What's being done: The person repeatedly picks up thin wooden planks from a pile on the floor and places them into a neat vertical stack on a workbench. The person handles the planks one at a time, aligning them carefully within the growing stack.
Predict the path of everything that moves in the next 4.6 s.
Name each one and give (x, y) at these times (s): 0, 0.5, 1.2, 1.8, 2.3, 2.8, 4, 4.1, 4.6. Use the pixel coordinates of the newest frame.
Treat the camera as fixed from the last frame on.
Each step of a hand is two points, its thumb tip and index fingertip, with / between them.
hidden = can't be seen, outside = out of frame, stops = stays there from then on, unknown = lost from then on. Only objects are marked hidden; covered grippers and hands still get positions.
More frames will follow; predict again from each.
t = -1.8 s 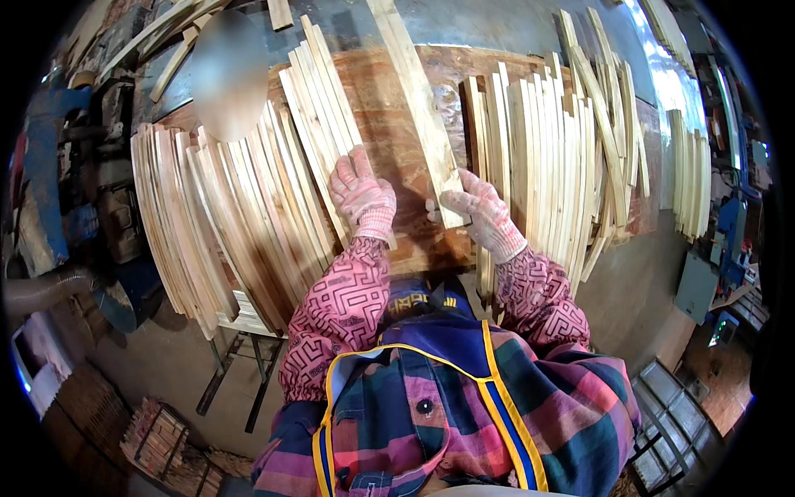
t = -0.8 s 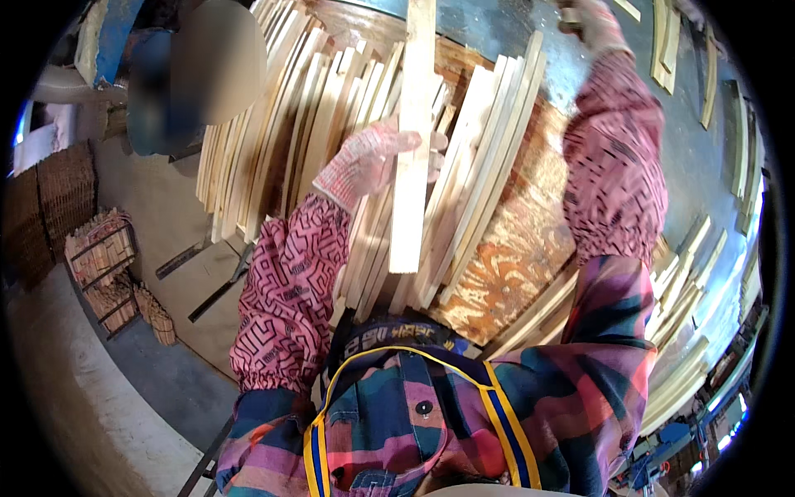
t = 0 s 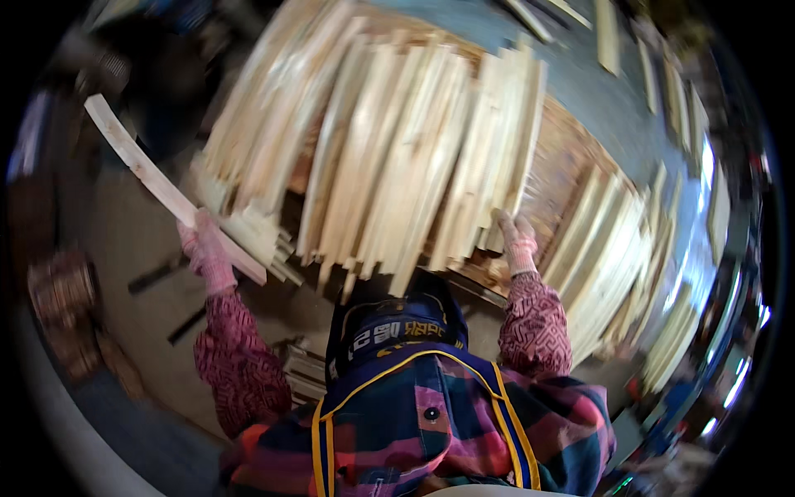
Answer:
pale curved wooden plank: (168, 193) (223, 223) (215, 233) hidden hidden hidden hidden hidden hidden
bunch of pale wooden planks: (497, 149) (497, 149) (474, 153) (510, 170) (535, 206) (487, 248) (567, 273) (565, 274) (562, 268)
left hand: (210, 204)/(208, 203) (241, 240)/(239, 243) (211, 238)/(196, 240) (459, 235)/(448, 189) (467, 199)/(456, 175) (435, 210)/(459, 206) (493, 272)/(513, 222) (493, 278)/(506, 224) (504, 308)/(515, 258)
right hand: (510, 218)/(520, 220) (539, 202)/(550, 206) (495, 197)/(532, 190) (490, 209)/(530, 187) (522, 234)/(513, 220) (493, 279)/(493, 269) (589, 326)/(591, 327) (586, 329)/(587, 332) (593, 356)/(596, 349)

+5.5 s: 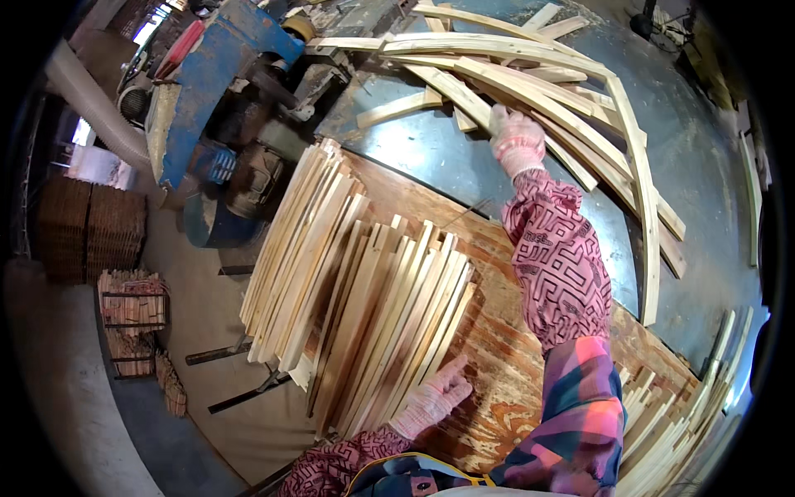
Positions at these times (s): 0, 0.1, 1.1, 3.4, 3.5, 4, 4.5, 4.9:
pale curved wooden plank: (453, 93) (453, 103) (478, 367) (533, 448) (561, 398) (256, 356) (281, 336) (265, 356)
left hand: (470, 391)/(465, 360) (467, 390)/(462, 360) (451, 389)/(469, 399) (525, 421)/(544, 422) (453, 391)/(463, 383) (268, 375)/(265, 373) (283, 339)/(281, 336) (254, 354)/(237, 351)
right hand: (497, 135)/(503, 118) (497, 150)/(502, 134) (519, 439)/(506, 427) (586, 482)/(615, 470) (556, 455)/(582, 439) (467, 396)/(489, 382) (500, 401)/(520, 388) (453, 393)/(482, 391)

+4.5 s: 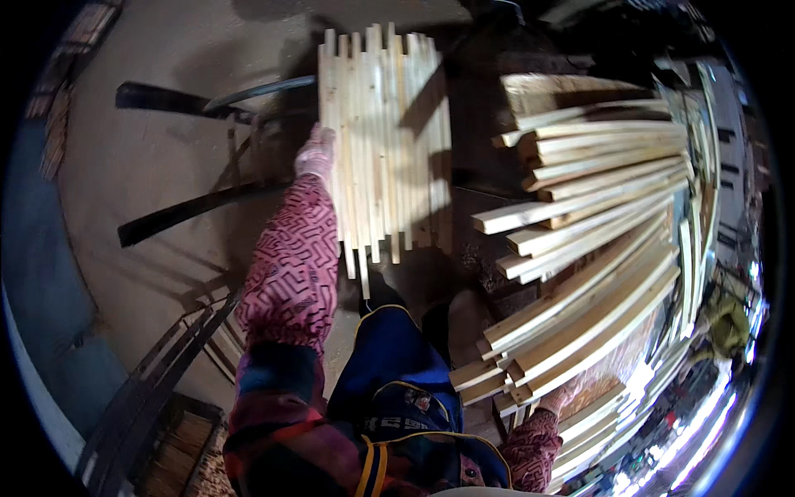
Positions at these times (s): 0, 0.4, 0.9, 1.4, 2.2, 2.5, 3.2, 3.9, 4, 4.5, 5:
pale curved wooden plank: (327, 124) (341, 159) hidden hidden hidden hidden hidden hidden hidden hidden hidden
thin pale wooden plank: hidden hidden (683, 337) (650, 346) (613, 309) stops
pale curved wooden plank: hidden hidden (701, 312) (701, 312) (694, 312) (673, 360) (634, 305) hidden hidden hidden hidden
long curved wooden plank: hidden hidden hidden hidden (678, 259) (674, 266) (653, 328) (621, 309) (621, 310) (608, 288) (611, 298)
pale wooden plank: hidden hidden hidden hidden (664, 366) (664, 366) (664, 366) (664, 366) (664, 366) (675, 348) (695, 330)
tan wooden plank: hidden hidden hidden hidden hidden hidden (682, 318) (682, 318) (682, 318) (682, 318) (667, 326)
left hand: (330, 131)/(318, 122) (324, 144)/(287, 116) (628, 320)/(663, 294) (624, 353)/(642, 330) (614, 371)/(629, 345) (633, 364)/(631, 351) (558, 336)/(591, 310) (586, 383)/(588, 350) (580, 381)/(597, 353) (552, 355)/(581, 339) (557, 362)/(586, 341)
right hand: (576, 370)/(577, 363) (563, 349)/(565, 353) (638, 321)/(643, 317) (622, 329)/(617, 328) (657, 339)/(661, 326) (651, 334)/(667, 326) (662, 359)/(656, 353) (624, 356)/(628, 344) (642, 355)/(642, 355) (658, 339)/(661, 346) (671, 333)/(665, 325)

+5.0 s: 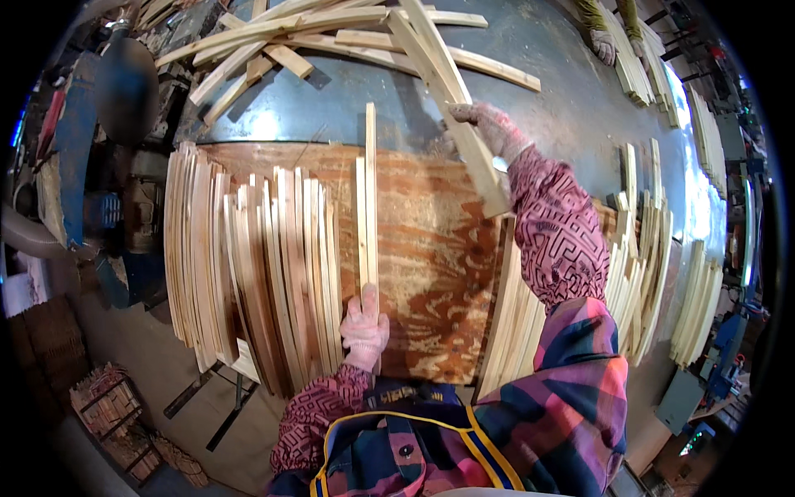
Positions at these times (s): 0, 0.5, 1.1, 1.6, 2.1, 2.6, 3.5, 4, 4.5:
thin pale wooden plank: (361, 236) (361, 236) (361, 236) (361, 236) (361, 236) (361, 236) (361, 236) (361, 236) (372, 270)
pale wooden plank: (445, 68) (378, 241) hidden hidden hidden hidden hidden hidden hidden
tan wooden plank: (450, 114) (400, 244) (397, 212) (397, 212) (397, 212) (397, 212) hidden hidden hidden
pale curved wooden plank: hidden hidden (363, 50) (404, 45) (451, 115) (410, 272) (387, 207) (387, 207) hidden
pale curved wooden plank: hidden hidden (441, 50) (414, 52) (379, 57) (452, 268) (398, 209) (398, 209) hidden
pale curved wooden plank: hidden hidden hidden hidden hidden hidden (356, 28) (466, 156) (405, 290)
left hand: (383, 318)/(368, 285) (395, 304)/(375, 273) (402, 301)/(384, 269) (402, 305)/(383, 269) (404, 299)/(378, 265) (398, 307)/(408, 301) (412, 302)/(389, 266) (409, 298)/(385, 265) (406, 276)/(358, 238)
right hand: (451, 116)/(446, 120) (390, 280)/(412, 266) (405, 78)/(417, 59) (470, 63)/(464, 49) (504, 198)/(501, 201) (444, 322)/(446, 309) (448, 89)/(465, 59) (469, 165)/(469, 172) (421, 286)/(423, 269)

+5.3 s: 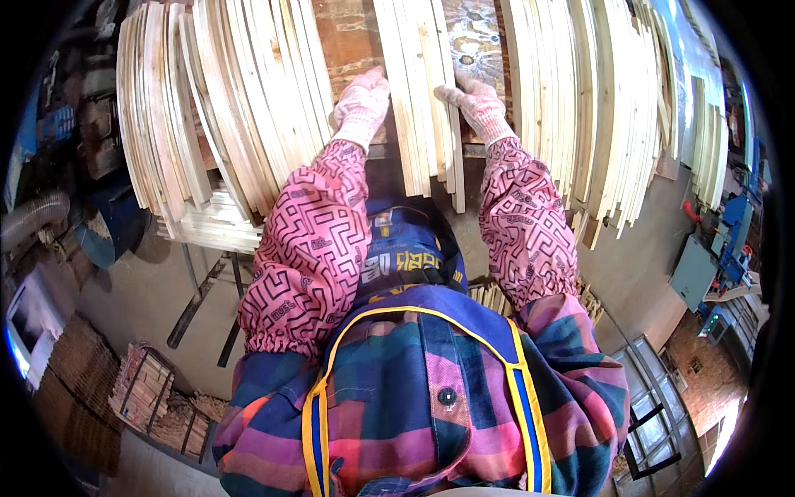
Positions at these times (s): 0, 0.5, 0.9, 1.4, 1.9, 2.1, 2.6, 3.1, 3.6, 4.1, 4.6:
thin pale wooden plank: (395, 87) (400, 60) (394, 34) hidden hidden hidden hidden hidden hidden hidden hidden
pale curved wooden plank: (450, 93) (451, 59) (444, 30) (585, 81) hidden hidden hidden hidden hidden hidden hidden
left hand: (389, 78)/(377, 69) (418, 98)/(380, 70) (414, 102)/(393, 82) (440, 133)/(425, 114) (419, 109)/(399, 93) (391, 101)/(379, 93) (381, 100)/(375, 92) (380, 107)/(375, 99) (380, 100)/(376, 94) (380, 99)/(376, 91) (386, 81)/(375, 75)
right hand: (442, 89)/(453, 75) (427, 53)/(459, 43) (412, 54)/(467, 28) (562, 90)/(599, 82) (538, 26)/(565, 6) outside outside outside outside unknown

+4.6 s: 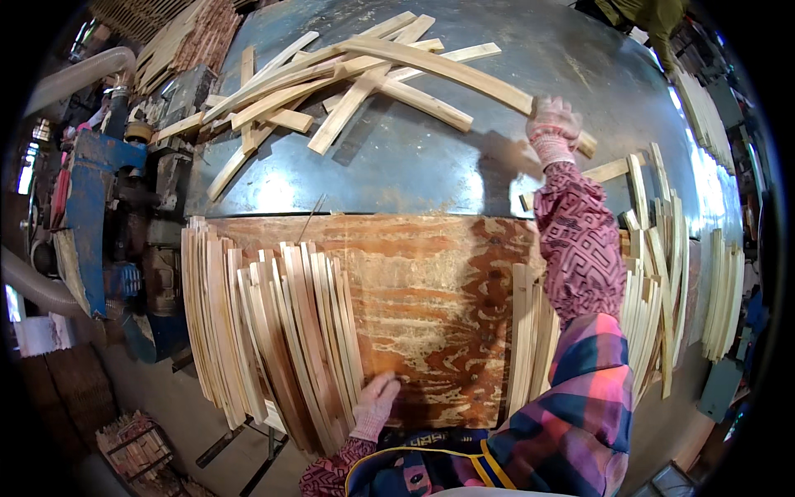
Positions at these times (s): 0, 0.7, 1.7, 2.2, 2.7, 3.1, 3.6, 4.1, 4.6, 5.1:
thin pale wooden plank: (599, 174) (592, 187) (414, 275) (407, 298) (399, 322) (392, 343) (370, 294) (371, 274) (344, 260) (344, 260)
tan curved wooden plank: (466, 77) (413, 270) (214, 412) (258, 407) (249, 408) hidden hidden hidden hidden hidden
pale curved wooden plank: hidden hidden hidden hidden hidden hidden (369, 103) (380, 121) (365, 244) (371, 257)
pale wooden plank: hidden hidden hidden hidden hidden hidden (402, 98) (402, 98) (402, 98) (383, 139)
left hand: (400, 383)/(394, 369) (400, 365)/(371, 327) (237, 440)/(234, 427) (279, 420)/(278, 415) (262, 417)/(259, 418) (290, 442)/(292, 423) (410, 347)/(382, 325) (407, 356)/(383, 333) (414, 325)/(383, 299) (407, 344)/(374, 318)
right hand: (540, 119)/(541, 111) (547, 184)/(556, 177) (435, 349)/(437, 319) (463, 346)/(443, 323) (429, 358)/(436, 334) (429, 354)/(421, 354) (440, 226)/(454, 199) (460, 176)/(460, 170) (422, 275)/(418, 251) (425, 177)/(421, 177)

